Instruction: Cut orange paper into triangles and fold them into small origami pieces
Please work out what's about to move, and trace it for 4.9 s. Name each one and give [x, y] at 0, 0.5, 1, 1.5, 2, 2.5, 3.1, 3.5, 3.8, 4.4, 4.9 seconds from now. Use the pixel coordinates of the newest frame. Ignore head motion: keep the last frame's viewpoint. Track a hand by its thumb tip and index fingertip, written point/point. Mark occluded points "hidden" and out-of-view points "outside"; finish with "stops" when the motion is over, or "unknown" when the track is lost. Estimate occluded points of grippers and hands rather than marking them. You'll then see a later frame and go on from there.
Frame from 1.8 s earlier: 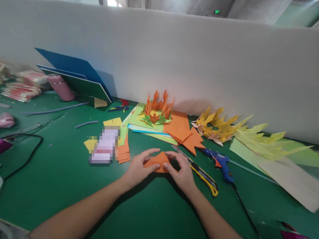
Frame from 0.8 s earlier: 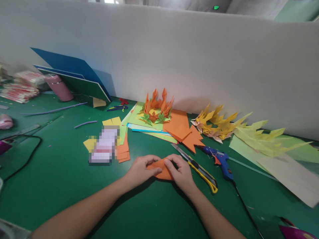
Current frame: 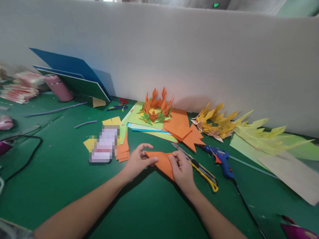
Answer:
folded orange paper triangle: [163, 163] [165, 162] [165, 160] [161, 159] [160, 160] [162, 160] [164, 165] [165, 165] [165, 164] [165, 165] [162, 169]
left hand: [159, 158]/[151, 149] [157, 150]/[151, 152] [171, 166]/[165, 167] [163, 158]/[155, 162] [160, 157]/[152, 162] [160, 157]/[154, 165] [163, 161]/[155, 168] [160, 162]/[150, 169] [155, 168]/[146, 171] [151, 170]/[142, 171] [158, 154]/[154, 156]
right hand: [171, 155]/[170, 161] [172, 154]/[171, 160] [174, 155]/[173, 161] [170, 155]/[170, 162] [163, 161]/[166, 171] [164, 159]/[168, 170] [163, 160]/[161, 169] [164, 160]/[161, 170] [166, 159]/[164, 170] [164, 159]/[162, 171] [160, 163]/[161, 173]

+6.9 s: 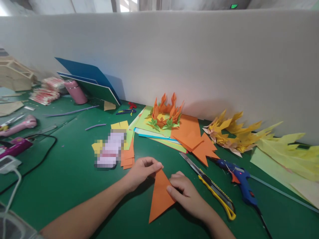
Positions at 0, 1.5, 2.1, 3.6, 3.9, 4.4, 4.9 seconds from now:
folded orange paper triangle: [161, 197] [165, 168] [169, 174] [168, 169] [167, 166] [169, 165] [170, 171]
left hand: [165, 163]/[158, 171] [163, 165]/[157, 163] [168, 174]/[166, 163] [154, 153]/[153, 153] [160, 162]/[153, 155] [159, 165]/[157, 166] [165, 169]/[167, 169]
right hand: [165, 185]/[178, 193] [176, 173]/[176, 187] [170, 178]/[175, 188] [182, 170]/[174, 167] [183, 173]/[175, 174] [178, 169]/[177, 169] [176, 169]/[174, 169]

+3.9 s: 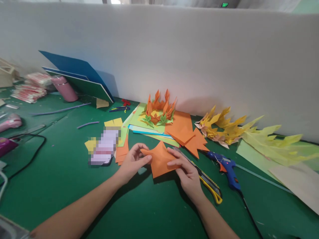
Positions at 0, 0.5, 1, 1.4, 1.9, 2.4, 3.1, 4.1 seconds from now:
folded orange paper triangle: [161, 161] [162, 159] [163, 165] [162, 165] [161, 167] [161, 173] [161, 180] [158, 173]
left hand: [154, 157]/[147, 151] [153, 160]/[151, 161] [159, 164]/[161, 164] [157, 162]/[160, 162] [160, 166]/[163, 166] [160, 167]/[162, 170] [162, 168]/[162, 171] [164, 168]/[158, 166]
right hand: [176, 166]/[168, 167] [171, 163]/[170, 163] [169, 163]/[167, 163] [166, 163]/[164, 164] [166, 165]/[163, 166] [166, 167]/[163, 170] [166, 170]/[165, 171] [164, 167]/[166, 159]

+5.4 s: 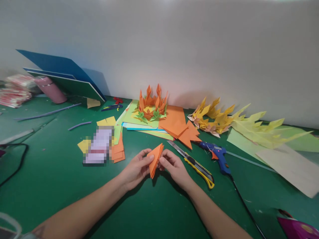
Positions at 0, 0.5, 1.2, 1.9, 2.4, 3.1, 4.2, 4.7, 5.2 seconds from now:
folded orange paper triangle: [155, 159] [155, 161] [155, 162] [153, 165] [153, 166] [152, 168] [155, 157] [144, 144] [151, 164]
left hand: [156, 157]/[151, 152] [159, 158]/[154, 155] [160, 162]/[154, 158] [155, 155]/[147, 157] [154, 154]/[149, 156] [150, 153]/[147, 157] [157, 160]/[152, 158] [144, 144]/[136, 143] [154, 162]/[152, 158]
right hand: [159, 158]/[160, 162] [159, 159]/[161, 162] [156, 161]/[160, 162] [156, 163]/[159, 164] [155, 163]/[158, 165] [154, 164]/[157, 166] [154, 162]/[155, 166] [155, 164]/[154, 158] [161, 156]/[159, 147]

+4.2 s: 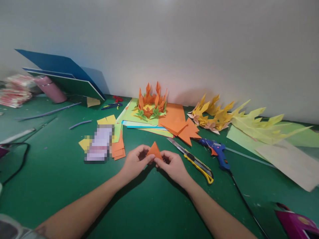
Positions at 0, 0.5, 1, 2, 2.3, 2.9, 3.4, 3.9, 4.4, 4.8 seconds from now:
folded orange paper triangle: [155, 153] [144, 141] [151, 161] [153, 157] [154, 159] [153, 164] stops
left hand: [156, 157]/[152, 154] [143, 141]/[136, 140] [154, 159]/[152, 155] [156, 156]/[151, 148] [157, 157]/[153, 150] [158, 153]/[153, 158] [158, 153]/[154, 156] [158, 154]/[157, 156] [159, 155]/[158, 158] [160, 156]/[158, 159]
right hand: [153, 159]/[155, 163] [155, 161]/[153, 155] [160, 152]/[158, 144] [162, 155]/[160, 152] [162, 156]/[158, 154] [162, 155]/[158, 156] [158, 155]/[155, 157] [158, 157]/[154, 157] [158, 155]/[156, 156] [159, 155]/[156, 156]

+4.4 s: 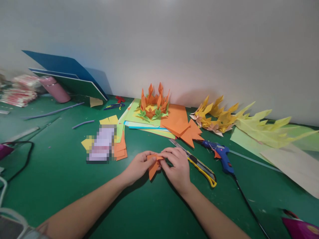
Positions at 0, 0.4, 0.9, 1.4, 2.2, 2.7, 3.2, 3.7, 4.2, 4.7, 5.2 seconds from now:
left hand: [161, 157]/[160, 159] [162, 157]/[160, 161] [162, 157]/[159, 158] [159, 154]/[157, 156] [162, 163]/[158, 159] [162, 156]/[161, 159] [164, 163]/[162, 161] [163, 162]/[160, 158] [161, 161]/[160, 158] [162, 162]/[160, 159] [160, 158]/[159, 158]

